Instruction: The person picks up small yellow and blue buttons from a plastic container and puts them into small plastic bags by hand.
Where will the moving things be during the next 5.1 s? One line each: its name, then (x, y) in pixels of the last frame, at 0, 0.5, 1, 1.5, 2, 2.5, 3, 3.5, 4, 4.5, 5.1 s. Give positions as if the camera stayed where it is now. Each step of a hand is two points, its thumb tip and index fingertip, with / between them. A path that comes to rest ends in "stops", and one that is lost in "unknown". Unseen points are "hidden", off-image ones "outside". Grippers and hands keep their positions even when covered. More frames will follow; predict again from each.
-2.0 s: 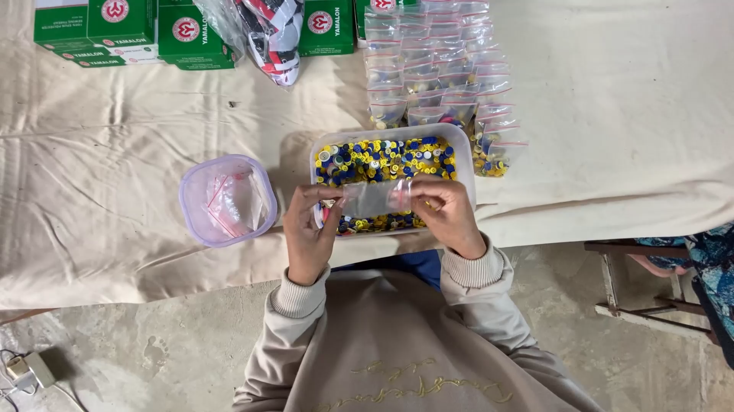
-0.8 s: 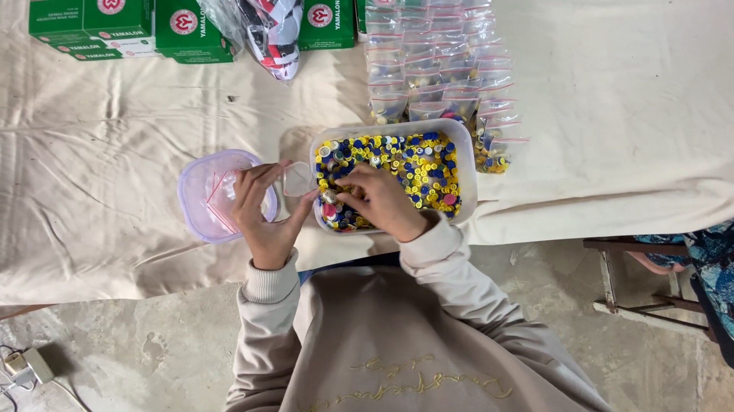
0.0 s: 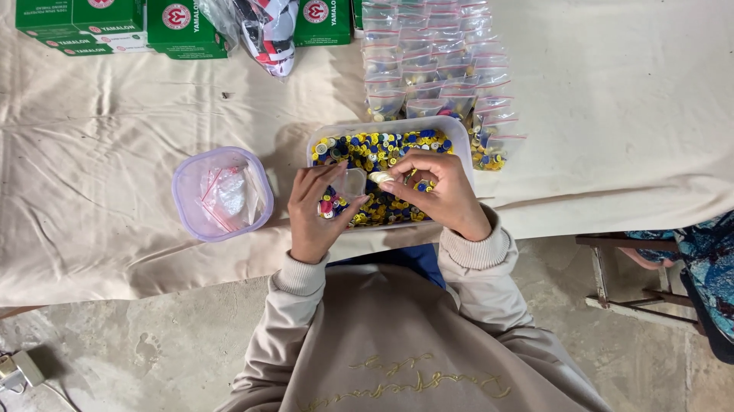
small clear zip bag: (351, 183) (357, 185) (359, 185) (357, 183) (310, 167) (321, 173) (352, 182) (355, 184) (319, 168) (314, 167) (346, 181)
white button: hidden hidden hidden hidden hidden (353, 191) (372, 185) (368, 170) hidden hidden hidden
left hand: (366, 194)/(345, 164) (367, 194)/(353, 165) (369, 195)/(354, 166) (367, 192)/(351, 163) (330, 180)/(298, 149) (338, 184)/(310, 154) (366, 192)/(348, 163) (370, 195)/(351, 167) (337, 181)/(307, 149) (334, 179)/(302, 148) (360, 192)/(338, 161)
right hand: (385, 184)/(386, 176) (374, 190)/(370, 181) (371, 191)/(374, 183) (366, 180)/(366, 158) (330, 214)/(330, 207) (349, 197)/(352, 190) (371, 191)/(367, 184) (370, 179)/(363, 170) (343, 197)/(338, 193) (325, 219)/(330, 205) (378, 185)/(378, 171)

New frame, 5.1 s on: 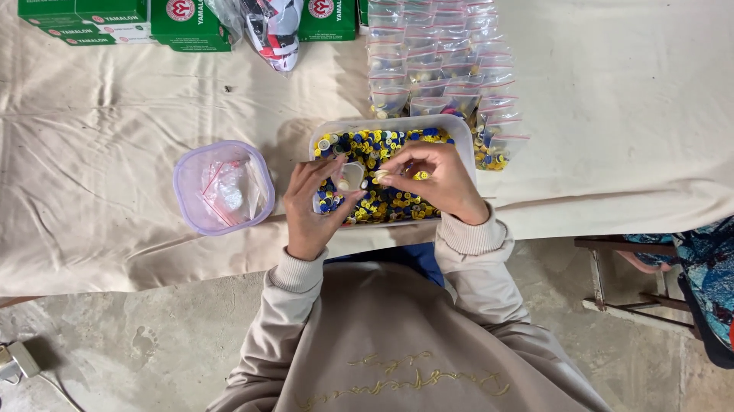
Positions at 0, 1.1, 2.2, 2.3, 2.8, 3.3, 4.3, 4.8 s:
small clear zip bag: (350, 177) (360, 181) (327, 169) (326, 167) (358, 183) (366, 187) (348, 171) (340, 157)
pinch of pink and blue buttons: hidden hidden hidden hidden (386, 172) (381, 178) (344, 174) (336, 159)
left hand: (363, 189)/(342, 158) (373, 191)/(357, 161) (346, 180)/(320, 148) (345, 179)/(319, 149) (370, 192)/(353, 165) (379, 196)/(364, 167) (362, 184)/(343, 150) (354, 169)/(334, 133)
right hand: (381, 182)/(382, 169) (371, 177)/(372, 160) (334, 194)/(346, 195) (342, 197)/(346, 189) (388, 179)/(392, 163) (379, 185)/(382, 170) (370, 163)/(370, 147) (347, 210)/(346, 203)

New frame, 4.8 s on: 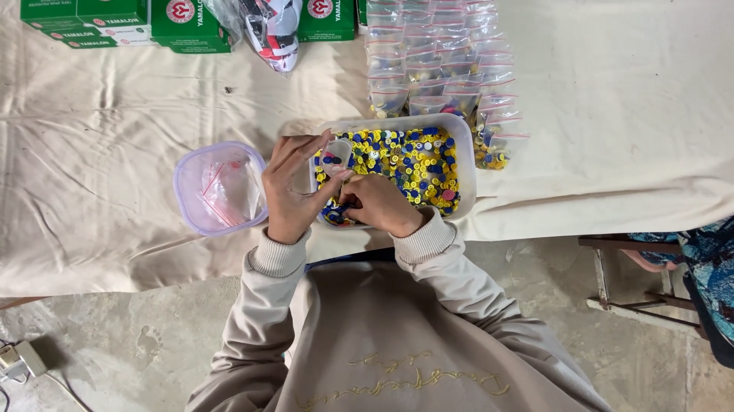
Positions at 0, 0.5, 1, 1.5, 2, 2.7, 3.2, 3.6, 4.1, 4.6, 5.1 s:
small clear zip bag: (335, 157) (332, 165) (361, 189) (364, 192) (363, 192) (363, 189) (361, 187) (337, 176) (340, 177) (360, 189) (363, 191)
pinch of blue and yellow buttons: hidden (360, 197) (372, 180) (369, 184) (376, 184) (372, 185) hidden hidden hidden hidden hidden
left hand: (350, 169)/(329, 133) (346, 178)/(326, 145) (373, 198)/(358, 168) (376, 199)/(360, 168) (376, 199)/(359, 167) (376, 199)/(360, 167) (374, 197)/(358, 167) (350, 187)/(329, 155) (351, 188)/(332, 156) (369, 199)/(355, 168) (374, 199)/(361, 169)
right hand: (345, 210)/(344, 202) (360, 199)/(357, 191) (370, 193)/(368, 175) (367, 193)/(366, 177) (372, 194)/(369, 178) (369, 192)/(370, 176) (371, 183)/(372, 174) (373, 195)/(377, 185) (357, 207)/(360, 201) (384, 185)/(383, 170) (365, 188)/(364, 176)

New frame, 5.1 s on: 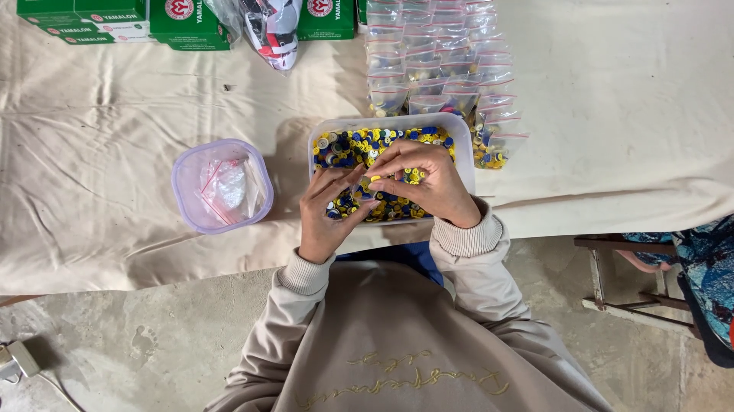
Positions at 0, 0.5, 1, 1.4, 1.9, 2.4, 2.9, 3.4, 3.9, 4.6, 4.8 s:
small clear zip bag: (365, 189) (361, 186) (348, 180) (347, 181) (361, 185) (360, 185) (345, 179) (351, 181) (359, 185) stops
left hand: (375, 197)/(363, 167) (373, 197)/(358, 167) (361, 193)/(340, 158) (359, 194)/(338, 159) (371, 195)/(354, 164) (371, 196)/(354, 161) (358, 192)/(337, 158) (362, 194)/(342, 160) (369, 197)/(351, 164) (375, 197)/(359, 165) (375, 197)/(359, 166)
right hand: (367, 186)/(367, 173) (368, 180)/(359, 160) (367, 209)/(371, 202) (367, 203)/(363, 194) (370, 184)/(367, 162) (364, 185)/(364, 146) (388, 195)/(387, 178) (378, 193)/(382, 189) (382, 188)/(377, 174) (378, 187)/(371, 175) (377, 187)/(373, 174)

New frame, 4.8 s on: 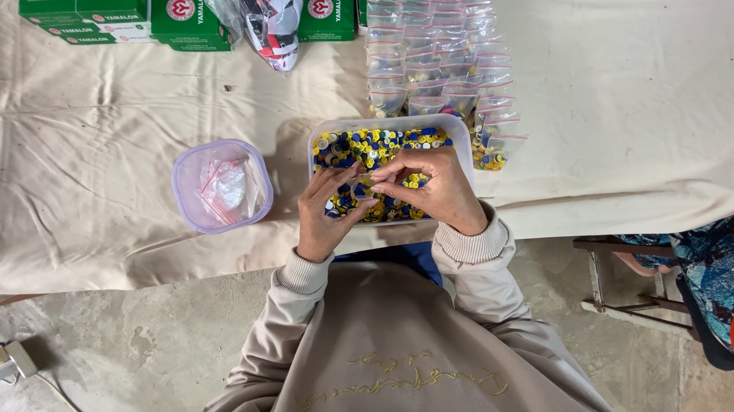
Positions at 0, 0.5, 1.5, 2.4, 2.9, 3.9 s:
right hand: (376, 187)/(373, 174) (382, 175)/(378, 168) (391, 187)/(386, 177) (376, 190)/(371, 170) (363, 194)/(362, 171) (380, 197)/(378, 196)

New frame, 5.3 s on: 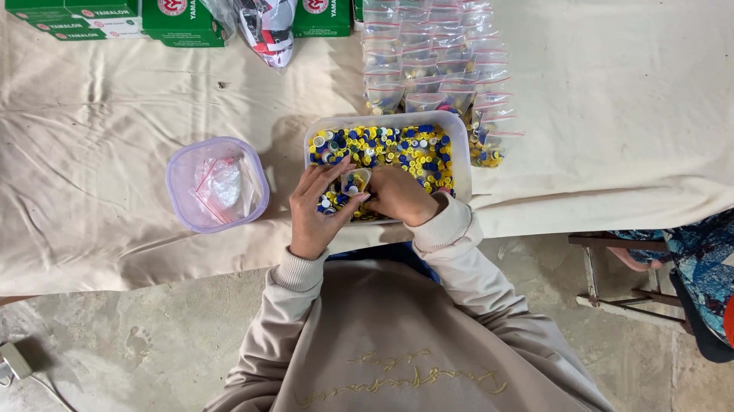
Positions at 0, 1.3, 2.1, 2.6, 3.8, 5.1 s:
small clear zip bag: (356, 181) (361, 187) (368, 161) (373, 154) (341, 18) (344, 18)
left hand: (367, 192)/(350, 158) (373, 196)/(358, 164) (378, 177)/(374, 155) (382, 146)/(388, 151) (334, 3)/(338, 4) (215, 136)/(199, 143)
right hand: (363, 206)/(371, 193) (359, 186)/(357, 168) (375, 150)/(375, 147) (380, 130)/(380, 126) (490, 176)/(493, 172) (478, 179)/(479, 181)

